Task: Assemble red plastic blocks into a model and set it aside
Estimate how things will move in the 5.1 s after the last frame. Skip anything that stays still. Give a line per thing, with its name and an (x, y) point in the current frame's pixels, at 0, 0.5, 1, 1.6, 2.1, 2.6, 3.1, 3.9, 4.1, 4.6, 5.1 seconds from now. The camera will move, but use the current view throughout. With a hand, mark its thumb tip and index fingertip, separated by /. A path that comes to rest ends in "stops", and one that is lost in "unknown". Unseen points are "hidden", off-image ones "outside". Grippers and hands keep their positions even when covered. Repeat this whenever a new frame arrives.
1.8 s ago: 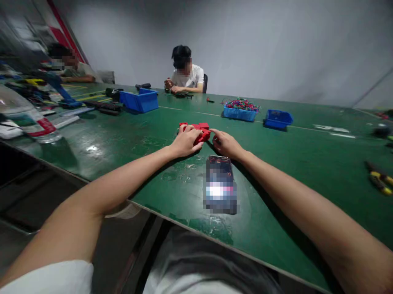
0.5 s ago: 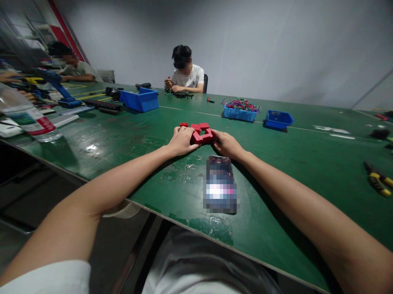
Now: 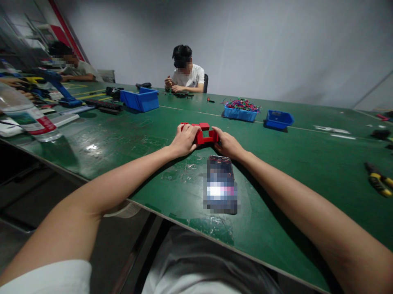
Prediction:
left hand: (197, 144)/(200, 132) (201, 145)/(202, 129) (209, 146)/(203, 122) (207, 136)/(207, 135) (210, 146)/(207, 133) (205, 137)/(207, 136) (206, 138)/(207, 139) stops
right hand: (215, 144)/(212, 128) (211, 145)/(210, 132) (213, 140)/(211, 126) (213, 141)/(210, 125) (210, 136)/(208, 144) (210, 138)/(205, 142) stops

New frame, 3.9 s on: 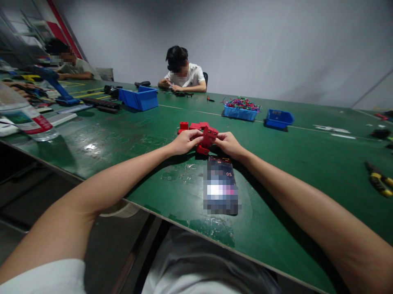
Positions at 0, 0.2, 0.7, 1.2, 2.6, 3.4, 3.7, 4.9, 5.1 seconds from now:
red U-shaped plastic bracket: (207, 140) (207, 139) (206, 140) (206, 139) (203, 137) (203, 139) (203, 139) (201, 145) (200, 146)
flat red plastic block: hidden hidden hidden hidden (194, 131) (194, 132) (193, 128) (204, 129) (205, 130)
left hand: (205, 139)/(206, 139) (204, 137)/(206, 138) (203, 136)/(204, 140) (205, 136)/(205, 139) (191, 141)/(187, 133) (194, 139)/(195, 129) (192, 131)/(190, 129) (201, 135)/(204, 129) (202, 136)/(205, 131)
right hand: (208, 138)/(206, 143) (208, 139)/(205, 143) (207, 139)/(203, 143) (208, 139)/(204, 144) (206, 140)/(206, 147) (205, 143)/(207, 149) stops

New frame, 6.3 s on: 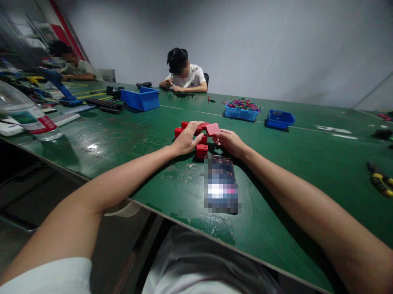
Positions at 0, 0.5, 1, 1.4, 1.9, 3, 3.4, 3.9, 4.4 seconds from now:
red U-shaped plastic bracket: (202, 145) (202, 144) (200, 137) stops
flat red plastic block: (212, 129) (216, 129) (216, 131) (217, 131) (217, 133) (216, 133) (216, 133) (218, 133) (220, 135)
left hand: (203, 135)/(205, 124) (204, 161)/(207, 135) (203, 152)/(202, 124) stops
right hand: (214, 135)/(213, 135) (217, 130)/(218, 132) (216, 130)/(219, 131) (216, 129)/(217, 131) (216, 126)/(216, 130) (214, 131)/(216, 130) (220, 122)/(214, 130) (222, 120)/(217, 134) (221, 127)/(219, 132)

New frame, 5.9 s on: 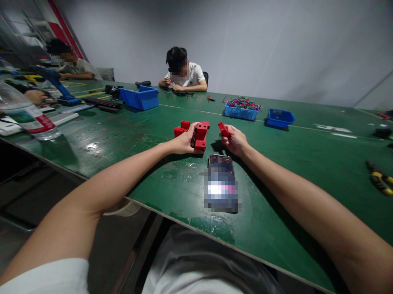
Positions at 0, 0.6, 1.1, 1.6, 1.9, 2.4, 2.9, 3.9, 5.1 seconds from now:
flat red plastic block: (224, 131) (217, 131) (215, 131) (216, 132) (214, 132) (217, 133) (217, 133) (212, 129) (209, 130)
right hand: (223, 124)/(224, 127) (216, 132)/(219, 128) (217, 123)/(216, 131) (217, 124)/(217, 130) (212, 131)/(215, 129) (223, 119)/(215, 132) (221, 121)/(215, 129) (209, 132)/(211, 118) (205, 137)/(204, 123)

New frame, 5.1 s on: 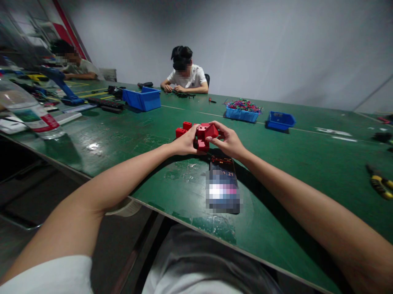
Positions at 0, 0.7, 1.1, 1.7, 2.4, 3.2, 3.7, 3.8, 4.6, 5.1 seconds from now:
right hand: (207, 139)/(206, 125) (205, 139)/(205, 126) (206, 141)/(204, 126) (207, 141)/(204, 126) (207, 141)/(204, 127) (208, 133)/(208, 128) (208, 129)/(211, 130) (207, 130)/(210, 130) (207, 129)/(209, 132) (206, 131)/(202, 139)

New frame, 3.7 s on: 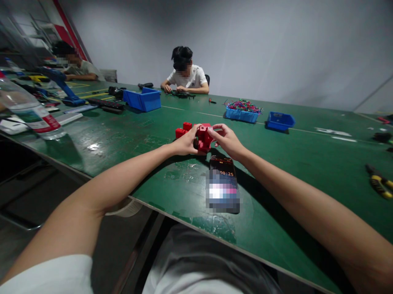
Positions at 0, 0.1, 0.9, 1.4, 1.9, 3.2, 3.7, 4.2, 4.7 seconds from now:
right hand: (208, 130)/(211, 130) (207, 130)/(210, 130) (207, 129)/(209, 133) (206, 131)/(203, 139) (206, 131)/(203, 138) (204, 134)/(207, 132) (211, 133)/(208, 137) (214, 137)/(210, 127) (206, 136)/(204, 127)

